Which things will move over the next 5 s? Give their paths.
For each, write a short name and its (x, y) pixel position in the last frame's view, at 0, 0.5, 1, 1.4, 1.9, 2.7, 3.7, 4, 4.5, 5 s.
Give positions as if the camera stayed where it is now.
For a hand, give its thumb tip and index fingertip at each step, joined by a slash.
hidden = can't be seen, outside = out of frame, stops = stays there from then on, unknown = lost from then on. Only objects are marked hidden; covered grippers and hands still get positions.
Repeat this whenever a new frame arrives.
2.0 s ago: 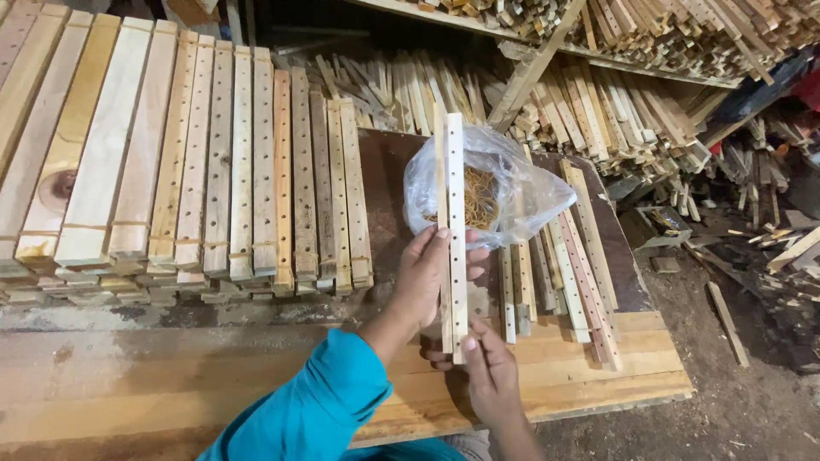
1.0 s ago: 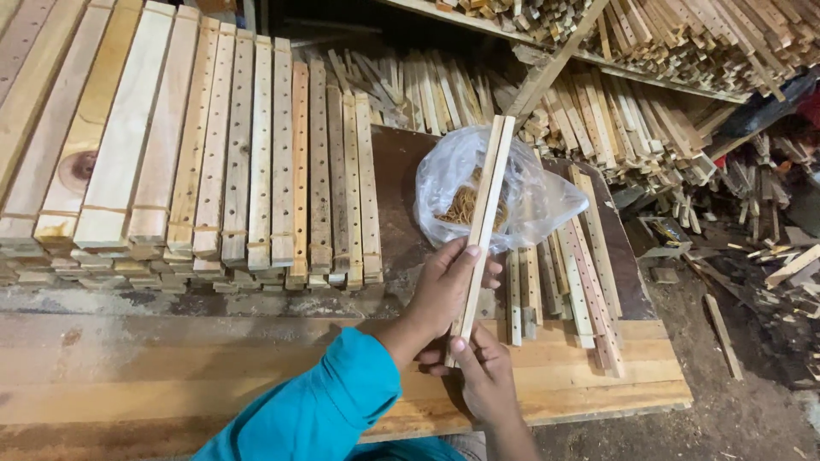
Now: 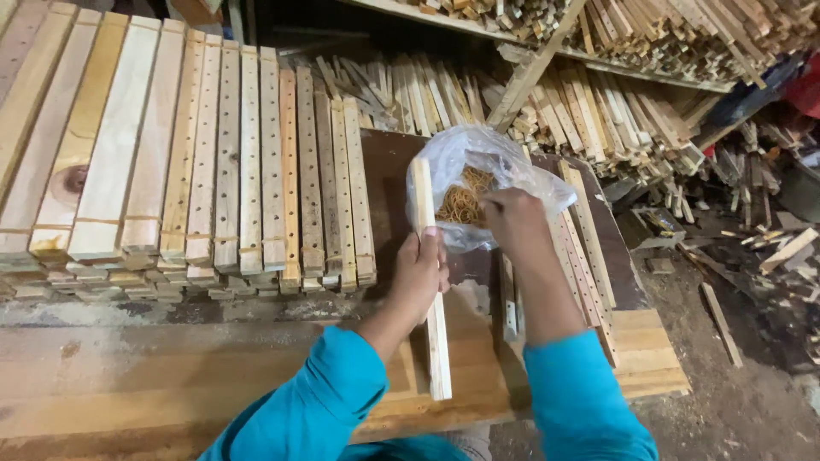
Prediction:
pale pair of drilled wooden slats: (430, 275) (432, 277) (442, 279) (447, 294) (445, 282) (454, 300) (419, 287) (426, 297) (426, 301) (429, 304)
left hand: (428, 228)/(444, 243) (438, 231)/(443, 245) (464, 246)/(462, 254) (463, 245)/(475, 268) (461, 237)/(465, 255) (480, 257)/(477, 281) (424, 217)/(420, 231) (436, 226)/(435, 239) (451, 237)/(436, 239) (454, 238)/(447, 245)
right hand: (483, 212)/(478, 205) (483, 209)/(482, 206) (501, 223)/(487, 189) (471, 168)/(469, 167) (556, 168)/(544, 180) (489, 177)/(484, 170) (473, 354)/(461, 333) (462, 201)/(453, 194) (470, 216)/(470, 210) (472, 210)/(462, 182)

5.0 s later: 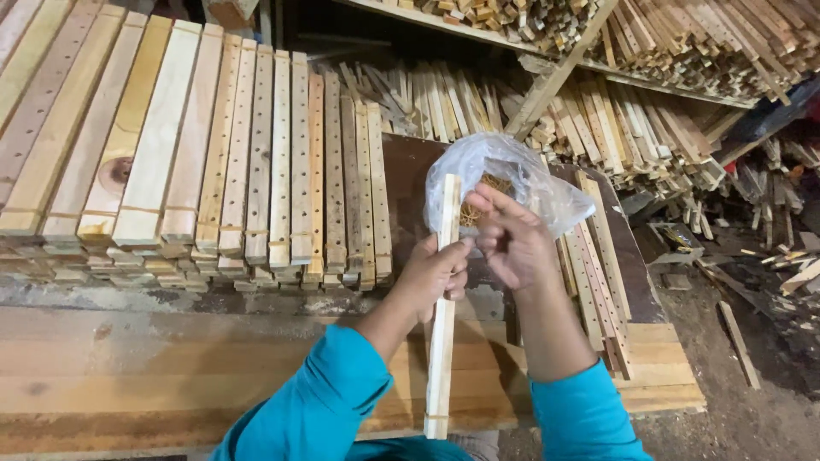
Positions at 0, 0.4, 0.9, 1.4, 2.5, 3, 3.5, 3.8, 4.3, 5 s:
pale pair of drilled wooden slats: (445, 303) (442, 307) (445, 306) (441, 303) (445, 303) (446, 313) (454, 315) (432, 277) (348, 156) (328, 154)
banded bundle of drilled slats: (379, 192) (379, 192) (379, 192) (379, 192) (379, 192) (379, 192) (379, 192) (379, 192) (379, 192) (433, 190)
left hand: (472, 240)/(465, 247) (467, 232)/(476, 258) (461, 228)/(471, 254) (447, 220)/(459, 247) (453, 224)/(465, 249) (468, 239)/(474, 263) (471, 241)/(479, 267) (420, 198)/(438, 204) (344, 226)/(329, 178) (357, 249)/(342, 195)
right hand: (491, 214)/(482, 186) (461, 180)/(459, 178) (489, 179)/(496, 215) (503, 208)/(493, 174) (511, 194)/(504, 173) (454, 187)/(454, 179) (479, 207)/(479, 201) (438, 327)/(427, 322) (338, 180)/(355, 157) (416, 231)/(424, 254)

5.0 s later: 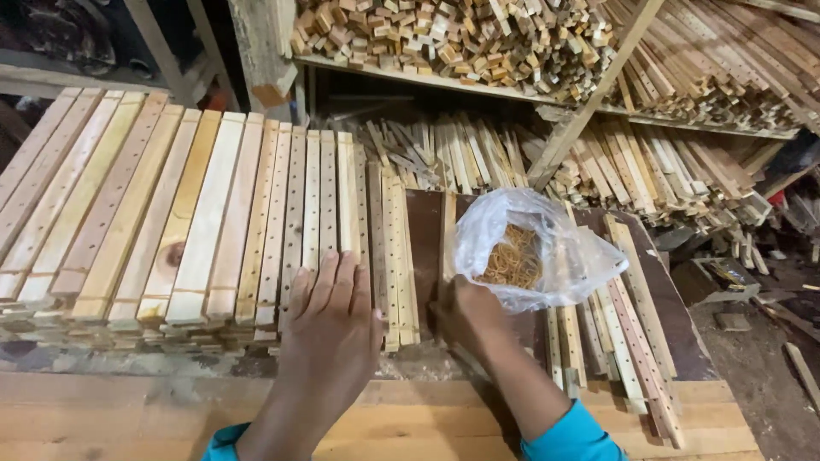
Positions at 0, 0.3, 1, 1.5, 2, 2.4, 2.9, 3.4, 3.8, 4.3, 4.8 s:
tan pair of drilled wooden slats: hidden hidden hidden hidden (590, 332) (616, 316) (528, 311) (496, 302) (492, 289) (489, 278) (493, 278)
single drilled wooden slat: hidden hidden hidden hidden hidden hidden (599, 329) (605, 307) (552, 283) (496, 270) (498, 271)
banded bundle of drilled slats: (447, 259) (417, 253) (418, 262) stops
left hand: (376, 317)/(362, 266) (377, 316)/(365, 269) (478, 356)/(472, 299) (532, 346)/(515, 308) (512, 323)/(504, 303) (591, 356)/(580, 339) (521, 326)/(534, 333) (493, 317)/(500, 319) (492, 310)/(501, 312) (483, 308)/(491, 304) (490, 312)/(498, 305)
right hand: (435, 291)/(444, 314) (420, 303)/(425, 317) (553, 260)/(543, 267) (613, 313)/(629, 319) (583, 362)/(598, 362) (602, 396)/(590, 391) (595, 376)/(613, 384) (623, 375)/(620, 375) (547, 394)/(548, 371) (499, 382)/(504, 355) (496, 389)/(502, 364)

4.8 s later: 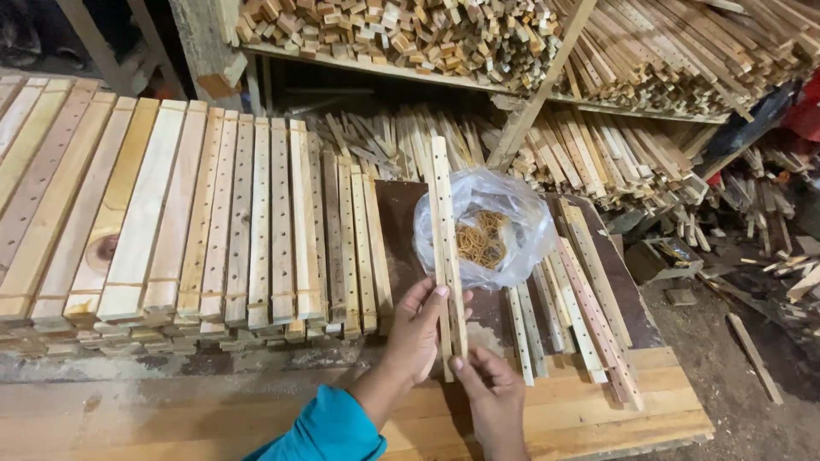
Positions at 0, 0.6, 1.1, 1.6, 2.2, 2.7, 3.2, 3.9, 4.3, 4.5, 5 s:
tan pair of drilled wooden slats: (447, 256) (436, 263) (436, 257) (410, 289) (409, 290) (416, 313) (417, 316) (421, 319) (414, 318) (417, 319) (431, 329)
left hand: (445, 289)/(452, 282) (436, 285)/(443, 278) (436, 287)/(445, 285) (404, 257)/(428, 263) (404, 258)/(425, 263) (411, 270)/(426, 280) (415, 273)/(430, 282) (421, 274)/(434, 286) (436, 281)/(427, 282) (440, 288)/(431, 288) (446, 287)/(454, 302)
right hand: (453, 363)/(459, 340) (459, 368)/(466, 343) (444, 368)/(458, 331) (434, 398)/(441, 360) (429, 395)/(437, 361) (473, 254)/(467, 250) (500, 236)/(501, 237) (489, 239)/(482, 231) (453, 251)/(450, 245) (457, 279)/(452, 276) (463, 210)/(467, 205)

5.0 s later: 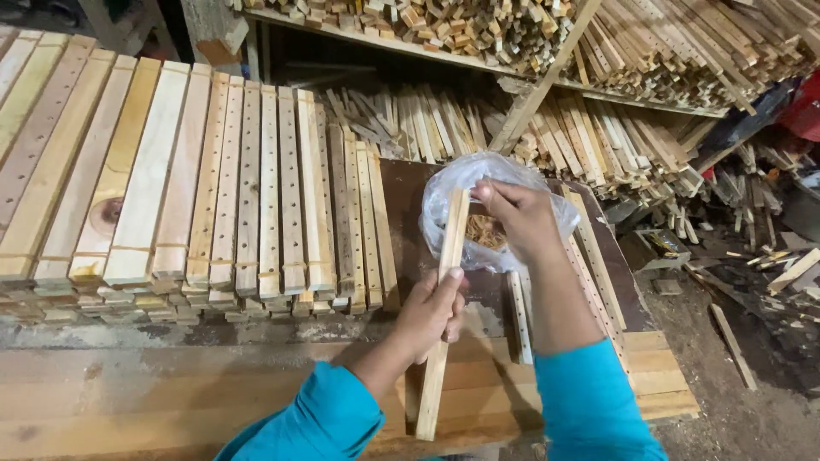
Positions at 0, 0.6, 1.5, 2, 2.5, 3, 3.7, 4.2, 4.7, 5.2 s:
tan pair of drilled wooden slats: (443, 311) (438, 313) (434, 304) (443, 313) (441, 317) (444, 325) (434, 308) (420, 325) (424, 327) (422, 334)
left hand: (459, 270)/(466, 286) (447, 262)/(459, 282) (440, 260)/(450, 278) (453, 269)/(463, 287) (450, 268)/(460, 287) (458, 269)/(474, 287) (406, 238)/(425, 229) (407, 241)/(421, 248) (415, 246)/(430, 257) (421, 251)/(432, 264)
right hand: (481, 192)/(483, 188) (467, 179)/(481, 224) (436, 177)/(437, 167) (448, 187)/(440, 184) (447, 198)/(444, 196) (480, 205)/(477, 196) (479, 420)/(487, 408) (481, 218)/(483, 215) (505, 210)/(501, 222) (493, 196)/(487, 184)

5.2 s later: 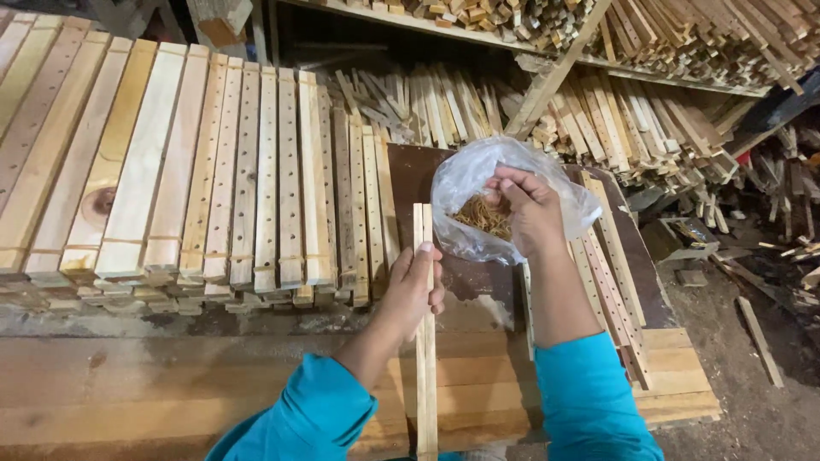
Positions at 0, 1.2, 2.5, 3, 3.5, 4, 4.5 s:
tan pair of drilled wooden slats: (425, 330) (428, 333) (431, 332) (428, 331) (426, 330) (439, 291) (385, 212)
left hand: (426, 244)/(438, 256) (438, 254)/(449, 267) (429, 241)/(445, 257) (435, 245)/(453, 262) (412, 234)/(436, 252) (392, 242)/(425, 236) (422, 315)/(409, 295)
right hand: (504, 185)/(498, 172) (493, 197)/(485, 168) (437, 197)/(440, 187) (443, 195)/(417, 186) (435, 221)/(429, 203) (448, 320)/(447, 320) (375, 215)/(401, 235)

